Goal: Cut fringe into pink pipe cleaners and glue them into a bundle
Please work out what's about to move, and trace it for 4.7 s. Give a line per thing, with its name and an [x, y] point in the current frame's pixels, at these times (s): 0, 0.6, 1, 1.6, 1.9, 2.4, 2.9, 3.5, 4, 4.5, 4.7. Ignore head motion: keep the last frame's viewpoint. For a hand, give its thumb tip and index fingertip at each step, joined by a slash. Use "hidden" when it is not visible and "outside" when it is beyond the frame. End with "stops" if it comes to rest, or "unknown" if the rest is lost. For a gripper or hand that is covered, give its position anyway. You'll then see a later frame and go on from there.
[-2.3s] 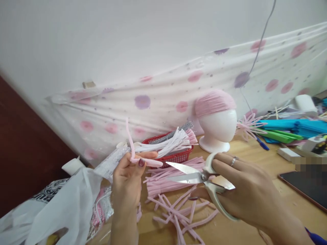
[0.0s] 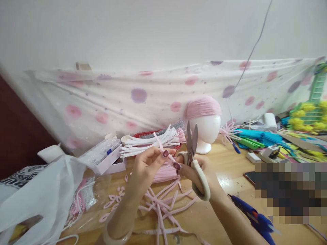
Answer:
white-handled scissors: [191, 159] [187, 151] [181, 158] [176, 160] [177, 160] [176, 159] [182, 156] [191, 154] [191, 148] [176, 157] [175, 162]
pink pipe cleaner with folded loop: [164, 152] [169, 150] [148, 142] [144, 142] [144, 142] [144, 142] [142, 141] [156, 144] [166, 145] [145, 139] [145, 141]
left hand: [169, 151]/[172, 157] [171, 154]/[174, 150] [153, 141]/[153, 144] [147, 142]/[151, 146] [148, 141]/[153, 145] [148, 141]/[152, 146] [147, 141]/[151, 143] [158, 144]/[160, 146] [168, 147]/[169, 146] [148, 140]/[146, 145] [147, 142]/[148, 149]
right hand: [172, 168]/[177, 171] [178, 164]/[185, 176] [169, 168]/[182, 171] [171, 166]/[189, 171] [172, 164]/[191, 172] [171, 161]/[190, 171] [172, 164]/[188, 169] [172, 163]/[173, 158] [177, 160]/[174, 158] [175, 167]/[188, 170] [174, 169]/[188, 173]

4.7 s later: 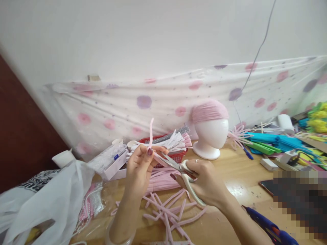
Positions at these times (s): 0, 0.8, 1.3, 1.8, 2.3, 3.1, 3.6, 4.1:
white-handled scissors: [181, 168] [181, 166] [184, 166] [199, 167] [199, 168] outside outside outside
pink pipe cleaner with folded loop: [150, 147] [150, 147] [148, 146] [146, 147] [171, 167] outside outside [165, 235]
left hand: [153, 148]/[154, 156] [151, 150]/[153, 156] [149, 148]/[151, 153] [149, 147]/[147, 152] [175, 167]/[170, 172] outside outside [172, 231]/[172, 241]
right hand: [180, 176]/[195, 180] [184, 170]/[197, 178] [182, 168]/[199, 178] [189, 173]/[196, 181] [177, 185]/[180, 176] outside outside outside

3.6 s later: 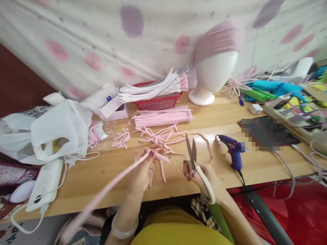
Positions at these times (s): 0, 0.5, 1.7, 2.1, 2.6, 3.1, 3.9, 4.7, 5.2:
white-handled scissors: [194, 165] [183, 162] [181, 157] [189, 154] [187, 157] [184, 160] [184, 160] [196, 154] [200, 152]
pink pipe cleaner with folded loop: [150, 152] [153, 142] [152, 140] [148, 138] [149, 141] [152, 146] [154, 147] [144, 142] [139, 146]
left hand: [155, 150]/[155, 154] [159, 139]/[158, 145] [158, 138]/[157, 143] [152, 135]/[154, 137] [154, 138]/[154, 141] [158, 143]/[156, 148] [159, 145]/[157, 148] [149, 140]/[149, 143] [144, 142]/[147, 150]
right hand: [183, 172]/[187, 176] [180, 167]/[189, 168] [180, 156]/[190, 164] [183, 160]/[195, 161] [180, 163]/[195, 167] [180, 166]/[195, 170] [178, 163]/[194, 170] [198, 157]/[202, 160] [202, 158]/[206, 161]

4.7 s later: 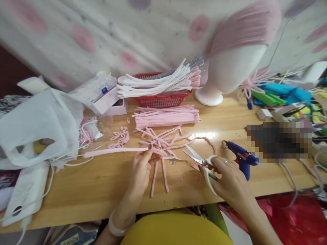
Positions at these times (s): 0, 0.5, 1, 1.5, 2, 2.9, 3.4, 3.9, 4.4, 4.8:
white-handled scissors: [204, 163] [208, 161] [192, 177] [191, 174] [193, 175] [191, 158] [189, 167] [184, 170] stops
pink pipe cleaner with folded loop: [148, 150] [142, 157] [151, 158] [153, 156] [152, 156] [165, 154] [159, 151] stops
left hand: [155, 147]/[153, 150] [149, 153]/[151, 160] [157, 156]/[156, 162] [157, 154]/[157, 161] [157, 154]/[157, 161] [169, 156]/[167, 153] [158, 153]/[160, 150] [160, 154]/[162, 153] stops
right hand: [206, 166]/[211, 171] [211, 168]/[215, 172] [186, 186]/[206, 193] [189, 180]/[206, 190] [189, 179]/[206, 191] [179, 162]/[182, 170] [185, 174]/[192, 178] [183, 176]/[191, 181] [184, 174]/[191, 181] [185, 172]/[191, 181]

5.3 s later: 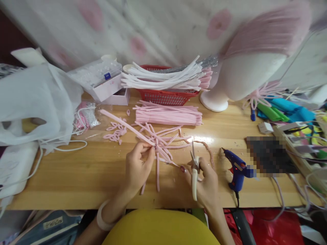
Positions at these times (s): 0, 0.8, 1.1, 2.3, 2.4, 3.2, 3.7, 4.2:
white-handled scissors: [195, 166] [202, 167] [200, 168] [222, 126] stops
pink pipe cleaner with folded loop: [154, 144] [138, 152] [142, 155] [132, 161] [127, 168] [150, 187] [167, 200] [171, 194]
blue hot glue gun: [238, 165] [238, 165] [238, 165] [238, 165] [238, 165] [237, 165] [261, 219] [217, 221]
left hand: [154, 148]/[153, 147] [137, 153]/[135, 154] [144, 158]/[138, 155] [135, 169]/[137, 168] [127, 175]/[130, 178] unknown
right hand: [185, 167]/[191, 171] [204, 176]/[206, 179] [204, 181]/[209, 186] unknown

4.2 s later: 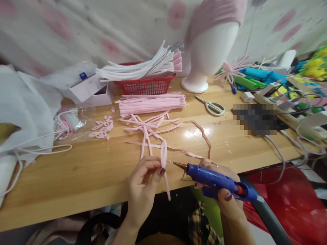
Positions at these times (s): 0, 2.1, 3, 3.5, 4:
pink pipe cleaner with folded loop: [164, 168] [166, 160] [163, 158] [163, 157] [160, 153]
blue hot glue gun: [217, 182] [208, 166] [203, 164] [200, 169] hidden
left hand: [161, 168]/[163, 169] [161, 162]/[163, 162] [161, 159]/[161, 160] [162, 157]/[161, 161] [159, 154]/[158, 155]
right hand: [225, 195]/[200, 191] [206, 169]/[200, 177] [205, 171]/[188, 173] [191, 177]/[187, 167] unknown

